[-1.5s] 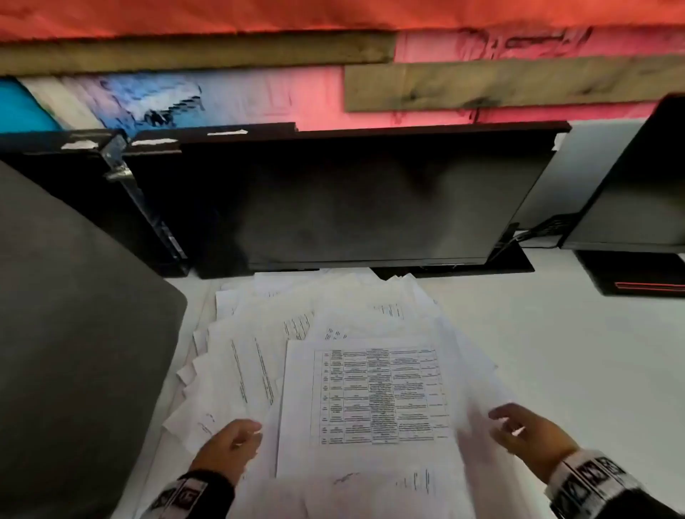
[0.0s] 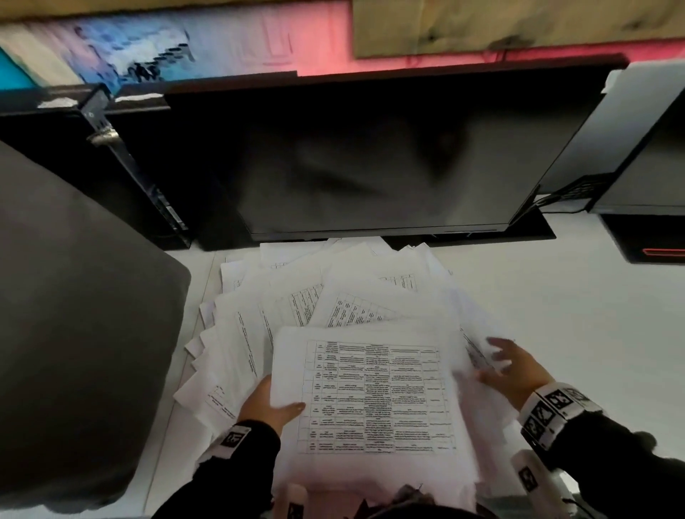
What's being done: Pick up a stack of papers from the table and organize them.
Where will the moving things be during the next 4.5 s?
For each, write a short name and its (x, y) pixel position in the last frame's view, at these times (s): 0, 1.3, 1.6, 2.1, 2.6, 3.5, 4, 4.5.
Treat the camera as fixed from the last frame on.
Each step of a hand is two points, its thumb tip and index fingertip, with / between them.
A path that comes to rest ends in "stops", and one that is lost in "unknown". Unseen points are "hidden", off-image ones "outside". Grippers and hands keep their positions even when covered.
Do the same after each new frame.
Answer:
stack of printed white papers: (372, 405) (411, 384) (414, 366) (404, 367) (371, 369) (349, 350) (395, 286) (413, 285)
left hand: (304, 405)/(286, 378) (346, 397)/(345, 395) (332, 382)/(327, 372) (307, 404)/(304, 375) (294, 419)/(292, 384) (302, 379)/(294, 355) (332, 304)/(326, 288) (359, 298)/(354, 286)
right hand: (473, 377)/(484, 346) (458, 362)/(470, 370) (462, 339)/(474, 338) (458, 350)/(466, 347) (423, 350)/(428, 353) (410, 335)/(407, 325) (456, 298)/(450, 280) (466, 301)/(465, 279)

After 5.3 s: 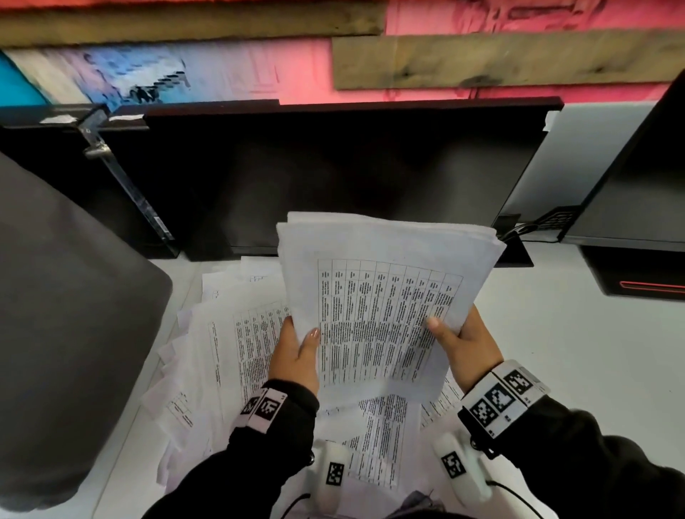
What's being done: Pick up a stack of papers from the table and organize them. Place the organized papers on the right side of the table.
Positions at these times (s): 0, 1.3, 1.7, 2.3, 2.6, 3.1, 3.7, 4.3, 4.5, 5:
stack of printed white papers: (380, 308) hidden hidden (533, 343) stops
stack of printed white papers: hidden (293, 367) (293, 367) (293, 367) (301, 370) (296, 369) (300, 394) (327, 391) (316, 396) (305, 388)

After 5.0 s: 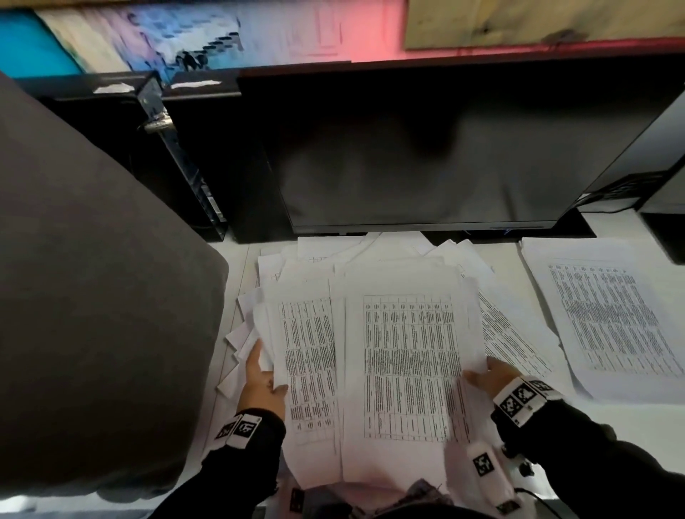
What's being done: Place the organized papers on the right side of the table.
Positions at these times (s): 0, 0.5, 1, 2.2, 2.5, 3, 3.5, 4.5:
stack of printed white papers: (385, 368) (388, 377) (376, 382) (398, 380) (396, 359) (381, 285) (404, 279) (404, 290)
left hand: (283, 388)/(262, 342) (302, 395)/(307, 383) (315, 405)/(319, 386) (300, 361)/(316, 359) (297, 331)/(292, 328) (316, 309)/(318, 303) (332, 290)/(335, 262) (333, 299)/(326, 289)
right hand: (464, 372)/(475, 370) (464, 375)/(474, 370) (429, 382)/(442, 376) (438, 346)/(444, 333) (451, 332)/(453, 319) (434, 298)/(442, 274) (436, 299)/(449, 280) (454, 267)/(477, 228)

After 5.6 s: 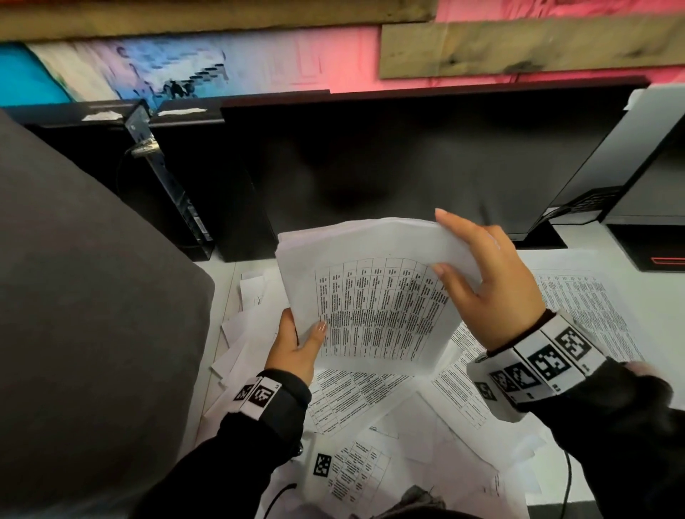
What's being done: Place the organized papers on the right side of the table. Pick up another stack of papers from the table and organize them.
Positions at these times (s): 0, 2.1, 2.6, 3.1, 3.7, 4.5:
stack of printed white papers: (375, 297) hidden hidden (582, 321) stops
stack of printed white papers: (353, 396) (353, 396) (353, 396) (353, 396) (355, 372) (374, 383)

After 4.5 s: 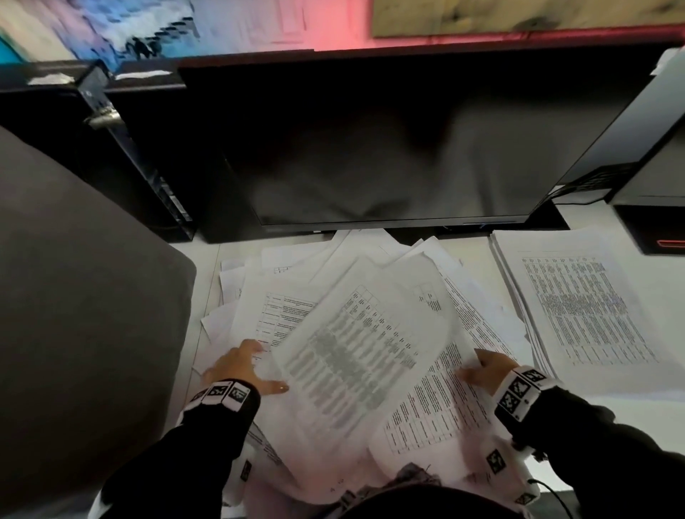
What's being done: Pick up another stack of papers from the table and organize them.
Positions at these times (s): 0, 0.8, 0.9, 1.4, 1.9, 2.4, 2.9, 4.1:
stack of printed white papers: (364, 369) (421, 355) (425, 355) (424, 359) (396, 378) (360, 390) (405, 374) (377, 366)
left hand: (291, 385)/(264, 354) (275, 401)/(274, 422) (252, 403)/(246, 419) (249, 390)/(248, 384) (226, 371)/(215, 371) (269, 368)/(284, 343) (239, 396)/(217, 377) (225, 343)/(232, 323)
right hand: (455, 372)/(457, 367) (466, 361)/(473, 360) (470, 360)/(474, 362) (472, 369)/(479, 370) (452, 366)/(460, 365) (402, 364)/(405, 352) (452, 358)/(466, 358) (435, 350)/(447, 348)

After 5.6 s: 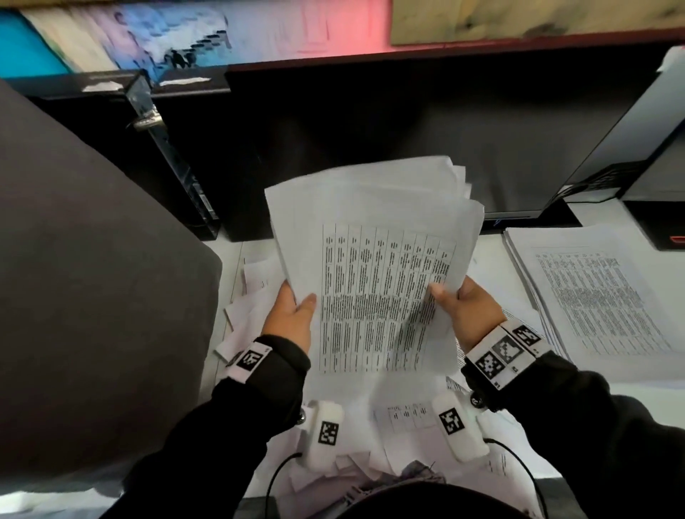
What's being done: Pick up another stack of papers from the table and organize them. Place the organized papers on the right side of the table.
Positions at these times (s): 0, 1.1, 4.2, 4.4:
stack of printed white papers: (375, 284) (392, 270) (602, 292) (602, 292)
left hand: (313, 291)/(308, 271) (340, 286)/(325, 262) unknown
right hand: (430, 282)/(423, 279) (413, 282)/(421, 268) unknown

